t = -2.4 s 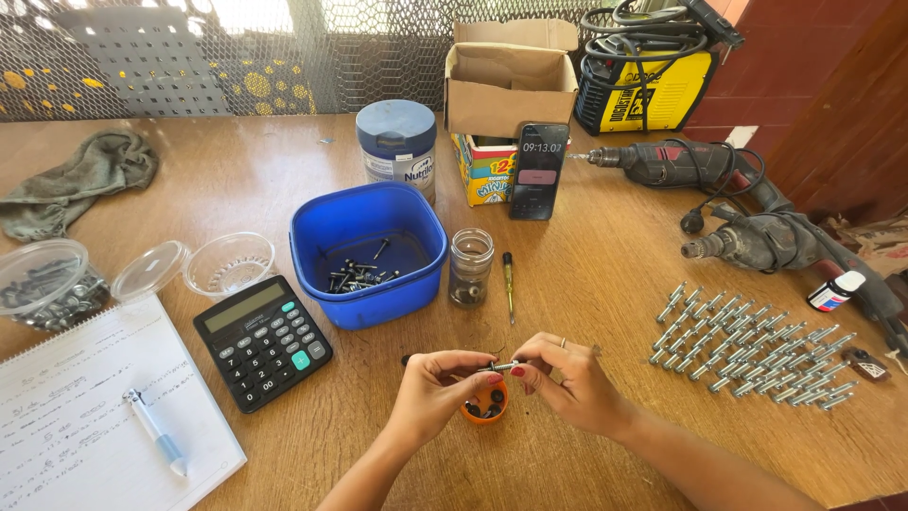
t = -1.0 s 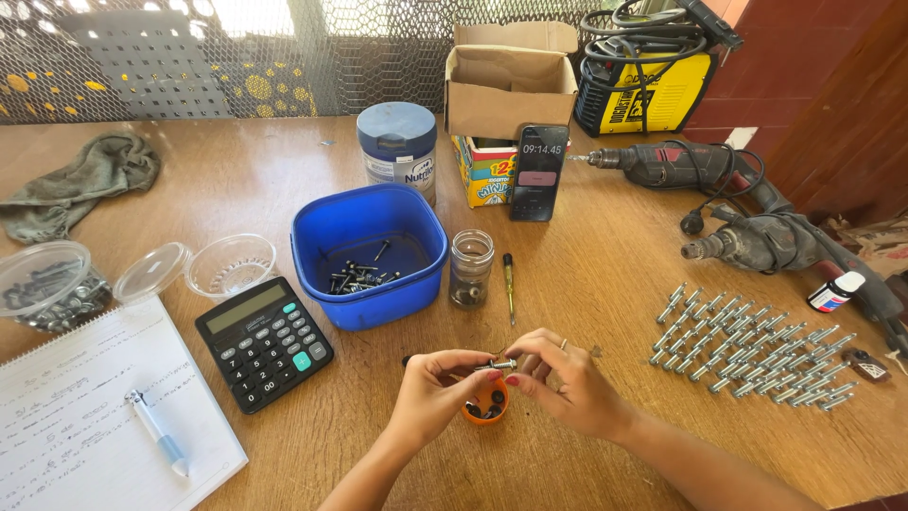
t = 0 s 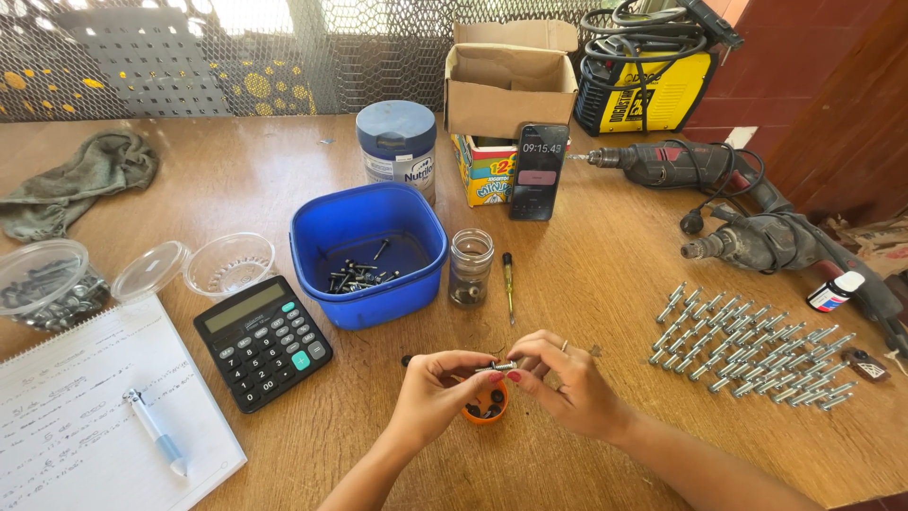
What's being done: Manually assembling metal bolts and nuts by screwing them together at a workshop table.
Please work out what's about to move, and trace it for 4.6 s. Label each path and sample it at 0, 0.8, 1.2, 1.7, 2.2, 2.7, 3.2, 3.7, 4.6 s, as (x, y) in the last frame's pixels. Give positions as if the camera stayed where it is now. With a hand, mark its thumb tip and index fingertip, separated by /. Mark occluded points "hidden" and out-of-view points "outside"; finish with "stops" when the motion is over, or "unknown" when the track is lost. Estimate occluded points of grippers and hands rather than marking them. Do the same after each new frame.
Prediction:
right hand: (514, 377)/(508, 362) (517, 376)/(514, 385) (510, 381)/(507, 362) (514, 373)/(521, 400) (513, 376)/(509, 362) (514, 376)/(513, 384) (511, 381)/(507, 361) (516, 380)/(510, 374) (512, 380)/(507, 366)

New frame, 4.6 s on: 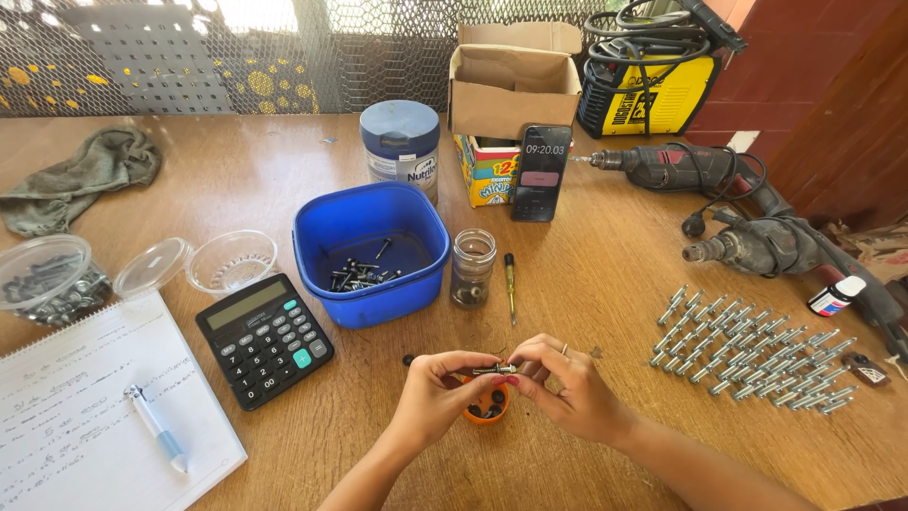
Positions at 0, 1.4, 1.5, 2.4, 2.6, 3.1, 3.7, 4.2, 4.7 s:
right hand: (513, 380)/(509, 367) (515, 369)/(523, 400) (516, 378)/(508, 378) (516, 382)/(512, 387) (515, 372)/(527, 405) (513, 384)/(509, 371) (514, 373)/(525, 409) (511, 383)/(507, 367) (517, 378)/(512, 374)

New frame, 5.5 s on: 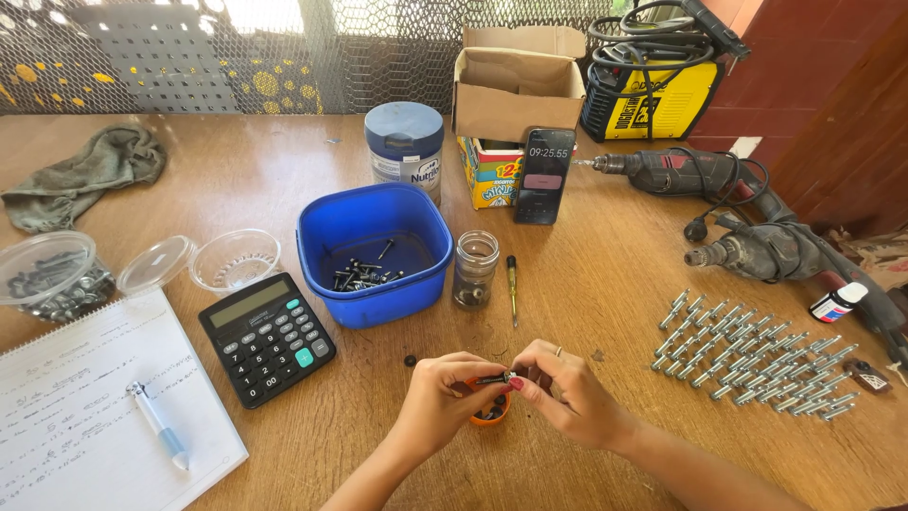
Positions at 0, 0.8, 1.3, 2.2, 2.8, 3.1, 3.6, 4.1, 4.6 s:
left hand: (509, 389)/(509, 375) (501, 380)/(504, 363) (503, 383)/(517, 371) (506, 388)/(519, 378) (511, 397)/(525, 386) (508, 391)/(522, 380) stops
right hand: (517, 384)/(512, 381) (518, 376)/(509, 380) (512, 387)/(488, 386) (512, 399)/(496, 405) (507, 421)/(527, 402) (513, 402)/(499, 401) (507, 410)/(520, 405) (512, 400)/(500, 402) (509, 411)/(511, 401)

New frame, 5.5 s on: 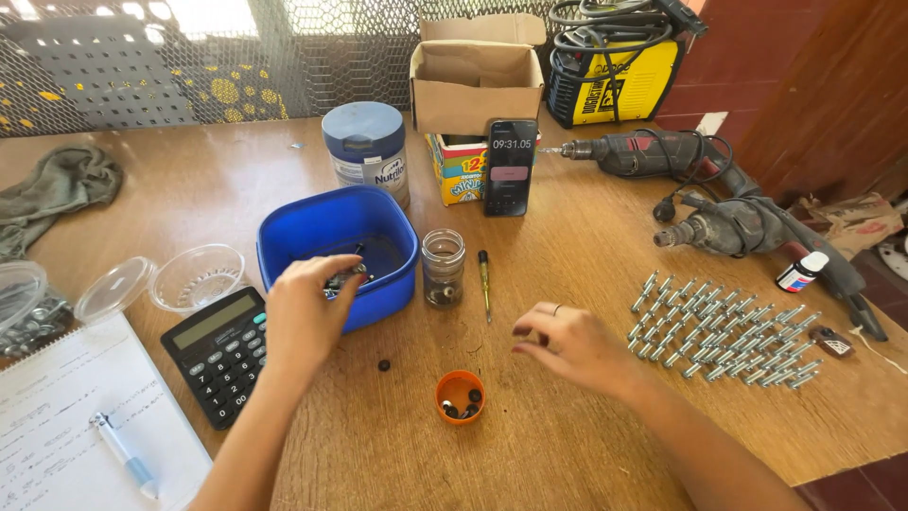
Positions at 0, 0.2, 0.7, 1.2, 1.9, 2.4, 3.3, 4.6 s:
silver bolt: hidden hidden (632, 333) (623, 338) (522, 334) (515, 332) (483, 350) (477, 346)
small orange cup: (460, 397) (460, 397) (460, 397) (460, 397) (458, 374) (470, 362) (455, 375) (455, 375)
left hand: (359, 278)/(360, 262) (336, 271)/(337, 261) (338, 262)/(331, 261) (458, 429)/(448, 409) (457, 369)/(447, 367) (464, 368)/(460, 357) (471, 363)/(470, 350) (466, 361)/(462, 344)
right hand: (520, 343)/(515, 337) (578, 329)/(568, 309) (636, 341)/(631, 327) (631, 334)/(623, 326) (528, 336)/(524, 329) (515, 336)/(507, 326) (485, 358)/(483, 340) (491, 355)/(486, 340)

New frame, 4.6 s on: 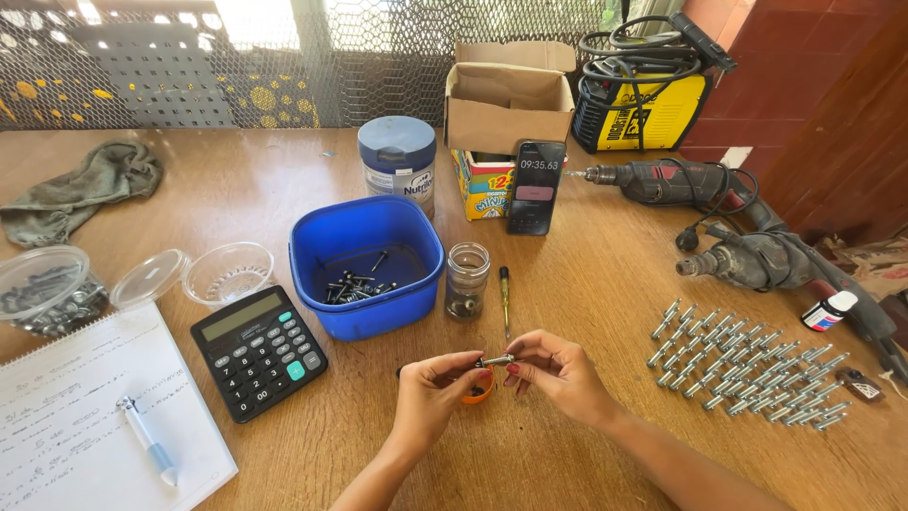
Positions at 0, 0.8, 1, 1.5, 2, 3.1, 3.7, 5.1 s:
right hand: (512, 370)/(507, 355) (511, 372)/(504, 353) (509, 377)/(505, 355) (513, 366)/(510, 391) (509, 380)/(501, 350) (507, 380)/(503, 362) stops

